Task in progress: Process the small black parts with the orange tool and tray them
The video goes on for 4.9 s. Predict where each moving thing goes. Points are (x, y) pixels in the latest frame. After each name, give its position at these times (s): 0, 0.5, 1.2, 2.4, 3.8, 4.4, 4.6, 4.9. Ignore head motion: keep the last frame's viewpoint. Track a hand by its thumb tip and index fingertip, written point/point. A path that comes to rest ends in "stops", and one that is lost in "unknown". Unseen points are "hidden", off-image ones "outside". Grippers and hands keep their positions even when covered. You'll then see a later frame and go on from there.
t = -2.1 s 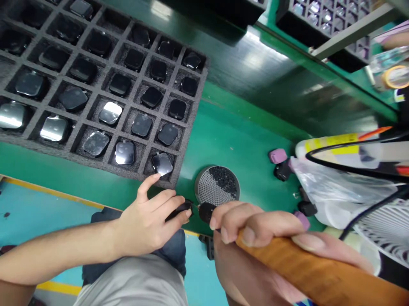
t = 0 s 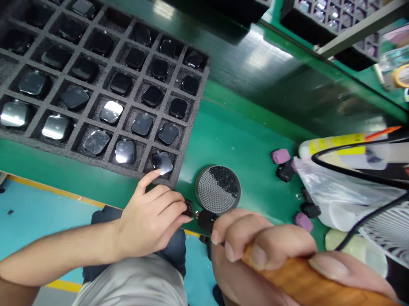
orange electric screwdriver: (307, 281) (304, 266) (297, 281) (382, 268) (312, 262) (349, 289) (403, 290) (397, 273)
left hand: (187, 215)/(186, 210) (183, 216)/(188, 213) (183, 214)/(186, 212) (184, 220)/(191, 209) (184, 220)/(190, 208) (178, 217)/(190, 204) (169, 216)/(192, 207) (181, 219)/(193, 208)
right hand: outside/(319, 267) outside/(284, 234) outside/(255, 223) outside/(339, 227) unknown

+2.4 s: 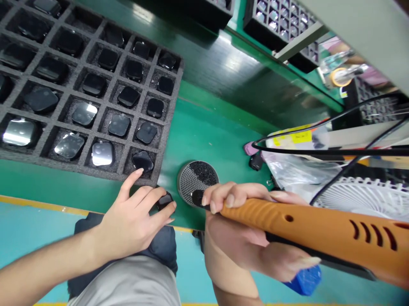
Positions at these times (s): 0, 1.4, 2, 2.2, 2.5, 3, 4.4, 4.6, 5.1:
orange electric screwdriver: (307, 229) (255, 232) (281, 249) (319, 244) (317, 231) (307, 228) (267, 246) (264, 248) (320, 251)
left hand: (168, 216)/(174, 204) (168, 216)/(173, 204) (162, 214)/(173, 200) (153, 214)/(175, 203) (165, 216)/(176, 204) (167, 214)/(175, 204) (158, 213)/(175, 204) (157, 212)/(174, 205) (151, 213)/(176, 198)
right hand: (326, 273)/(280, 201) (285, 276)/(245, 208) outside/(257, 215) (361, 289)/(291, 209) (325, 264)/(275, 200) (327, 266)/(270, 199) (301, 294)/(253, 219) outside/(250, 219) (365, 302)/(282, 213)

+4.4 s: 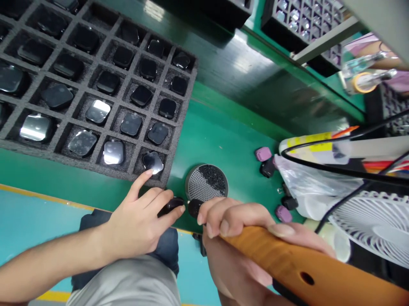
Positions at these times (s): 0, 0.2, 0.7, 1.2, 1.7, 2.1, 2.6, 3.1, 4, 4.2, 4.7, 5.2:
orange electric screwdriver: (297, 268) (294, 269) (361, 279) (347, 256) (341, 267) (318, 264) (299, 260) (339, 277) (312, 257) (342, 269) hidden (384, 265)
small glossy black case: (172, 206) (172, 205) (171, 204) (174, 202) (173, 203) (175, 202) (176, 203) (173, 203) (98, 11) (99, 14) stops
small glossy black case: (66, 3) (66, 3) (66, 3) (66, 3) (66, 3) (66, 3) (66, 3) (66, 3) (66, 3) outside outside (165, 198)
left hand: (166, 215)/(183, 207) (165, 214)/(182, 208) (158, 214)/(185, 201) (169, 217)/(185, 207) (170, 219)/(184, 208) (171, 221)/(184, 207) (171, 221)/(184, 207) (176, 218)/(184, 207) (87, 16)/(102, 19) (72, 7)/outside outside (166, 204)/(177, 202)

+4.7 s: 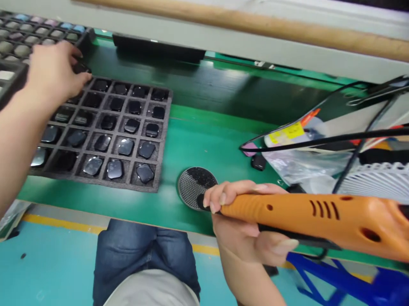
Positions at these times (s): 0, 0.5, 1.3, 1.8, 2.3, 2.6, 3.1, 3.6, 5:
orange electric screwdriver: (307, 218) (272, 200) (243, 218) (211, 204) (199, 208) (217, 205) (249, 199) (248, 200) (214, 205)
small glossy black case: (80, 68) (160, 199) (165, 207) stops
left hand: (97, 63)/(73, 61) (163, 206)/(171, 203) (169, 215)/(175, 209) (168, 215)/(174, 210) (169, 214)/(174, 210) (168, 214)/(174, 211) (159, 221)/(174, 211) (170, 215)/(172, 208) (171, 217)/(174, 211)
right hand: (297, 246)/(255, 190) (271, 223)/(240, 184) (250, 225)/(237, 202) (225, 226)/(204, 190) (200, 236)/(196, 190) unknown

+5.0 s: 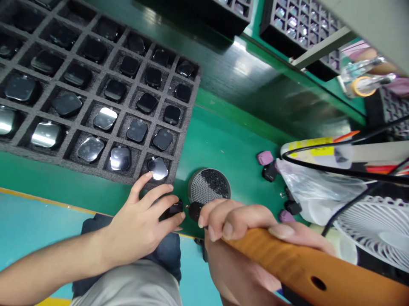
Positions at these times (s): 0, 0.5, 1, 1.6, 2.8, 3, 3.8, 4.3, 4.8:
orange electric screwdriver: (302, 268) (285, 269) (338, 291) (379, 272) (287, 280) (277, 279) (357, 265) (347, 289) (307, 273)
small glossy black case: (172, 209) (170, 209) (171, 214) (181, 219) (173, 211) (172, 212) (177, 213) (178, 212) (175, 210)
right hand: outside/(281, 239) outside/(267, 235) unknown

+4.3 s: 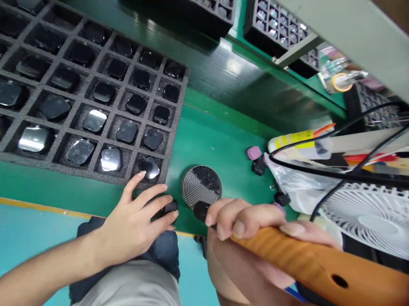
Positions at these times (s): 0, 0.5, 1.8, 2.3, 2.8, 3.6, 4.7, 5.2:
orange electric screwdriver: (313, 263) (279, 252) hidden hidden (283, 233) outside (401, 271) outside
small glossy black case: (167, 208) (168, 208) (42, 87) outside outside outside stops
small glossy black case: (26, 3) (26, 3) (26, 3) hidden hidden (172, 208) (172, 208) (175, 206)
left hand: (171, 222)/(176, 215) (172, 222)/(176, 213) (31, 53)/(92, 94) (65, 12)/outside unknown
right hand: outside/(287, 230) (311, 301)/(256, 222) unknown

